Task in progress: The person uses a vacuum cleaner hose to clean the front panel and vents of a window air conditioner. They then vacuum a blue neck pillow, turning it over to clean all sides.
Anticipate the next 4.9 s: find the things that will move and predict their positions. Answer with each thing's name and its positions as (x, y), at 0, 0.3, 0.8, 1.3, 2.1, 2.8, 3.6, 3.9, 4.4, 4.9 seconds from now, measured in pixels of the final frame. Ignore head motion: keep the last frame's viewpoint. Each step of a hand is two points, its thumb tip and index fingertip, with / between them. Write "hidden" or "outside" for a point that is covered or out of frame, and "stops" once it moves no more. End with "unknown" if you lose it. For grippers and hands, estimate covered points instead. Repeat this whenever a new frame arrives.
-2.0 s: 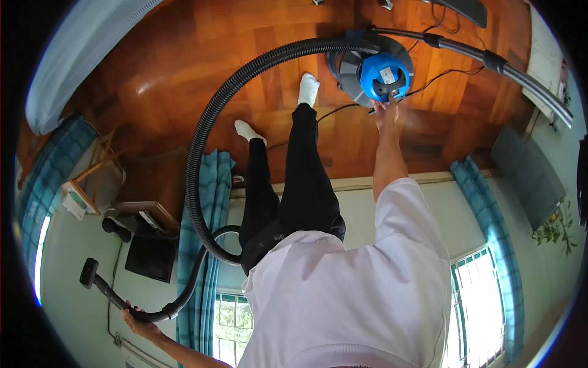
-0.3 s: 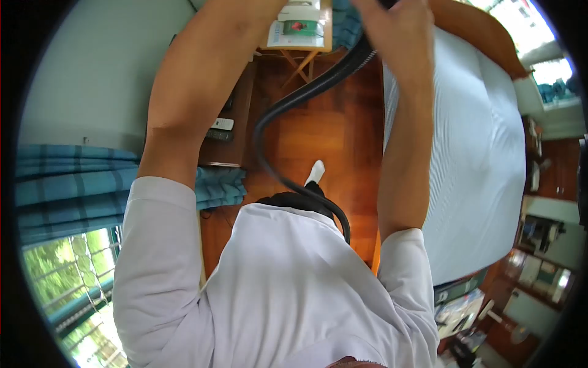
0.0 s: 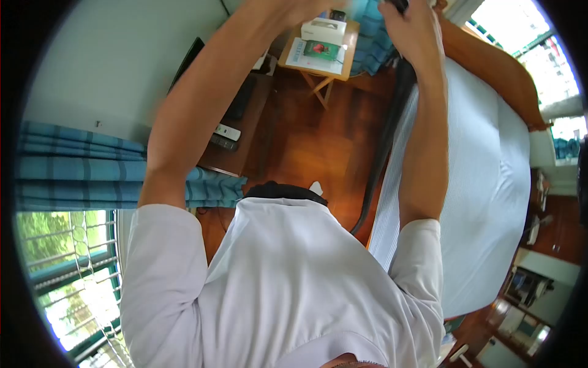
black vacuum hose with curved handle: (393, 115) (395, 132) (354, 65) (317, 5) outside outside outside outside outside outside
gray vacuum brush attachment: hidden (312, 48) (282, 25) outside outside outside (155, 6) outside (113, 2) (111, 25)
left hand: outside (239, 122)/(240, 123) (273, 202)/(265, 210) (273, 180)/(270, 191) (320, 161)/(324, 176) (302, 161)/(310, 170) (151, 1)/outside outside (99, 8)/outside (115, 16)/(119, 20)
right hand: outside (363, 72)/(366, 59) (321, 32)/(328, 27) outside outside outside outside outside outside unknown

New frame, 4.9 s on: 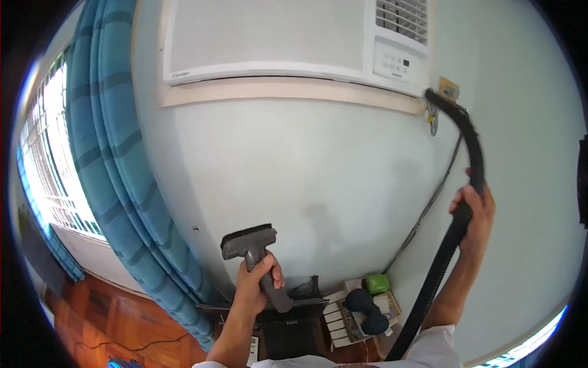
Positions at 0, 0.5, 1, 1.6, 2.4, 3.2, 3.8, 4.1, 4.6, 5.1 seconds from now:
black vacuum hose with curved handle: (452, 239) (363, 241) (295, 248) (241, 246) (290, 302) (441, 206) (434, 174) (432, 172) (429, 179) (430, 208)
gray vacuum brush attachment: (256, 258) (209, 297) (182, 316) (181, 299) (115, 119) outside hidden hidden hidden (356, 3)
left hand: (269, 254)/(271, 260) (220, 292)/(221, 294) (190, 310)/(191, 312) (195, 298)/(191, 292) (123, 89)/(135, 95) (384, 75)/(375, 42) unknown
right hand: (469, 183)/(466, 171) (363, 169)/(368, 170) (272, 170)/(284, 152) (185, 157)/(199, 142) (264, 257)/(273, 236) (462, 51)/(452, 69) outside outside outside (423, 35)/(431, 40)

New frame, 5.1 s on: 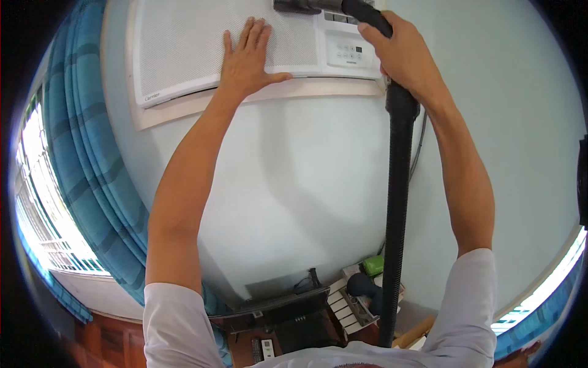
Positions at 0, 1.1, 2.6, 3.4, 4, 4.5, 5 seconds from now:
black vacuum hose with curved handle: (399, 175) (378, 141) (336, 110) (321, 87) (388, 71) (331, 74) (377, 47)
gray vacuum brush attachment: (299, 5) hidden outside outside outside hidden hidden
right hand: (362, 22)/(373, 24) outside outside outside outside unknown

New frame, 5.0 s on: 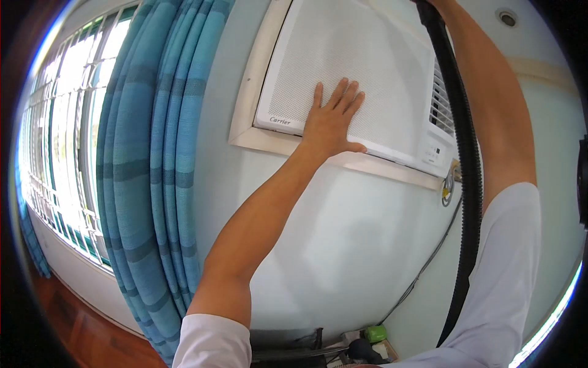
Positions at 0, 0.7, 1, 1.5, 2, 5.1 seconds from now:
black vacuum hose with curved handle: (470, 166) (484, 186) (488, 200) (482, 217) (472, 227) hidden
gray vacuum brush attachment: hidden hidden (438, 49) (464, 76) (473, 99) hidden
right hand: outside (448, 23)/(454, 29) (471, 53)/(476, 57) (487, 85)/(490, 85) (492, 110)/(494, 116) unknown

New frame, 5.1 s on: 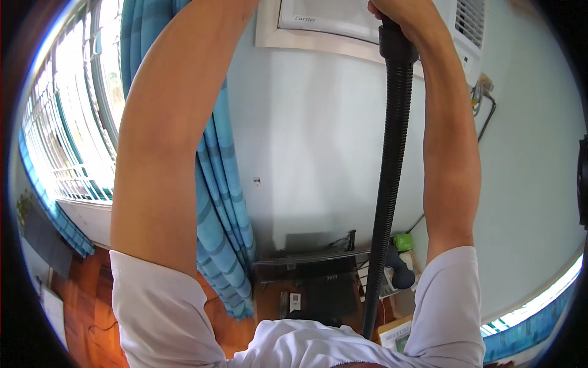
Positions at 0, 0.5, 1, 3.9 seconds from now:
black vacuum hose with curved handle: hidden hidden (384, 189) (422, 171)

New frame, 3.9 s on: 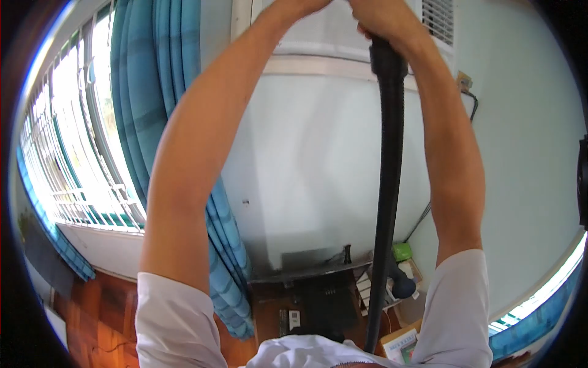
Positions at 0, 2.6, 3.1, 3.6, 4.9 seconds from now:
black vacuum hose with curved handle: (390, 175) hidden hidden (406, 177) (479, 165)

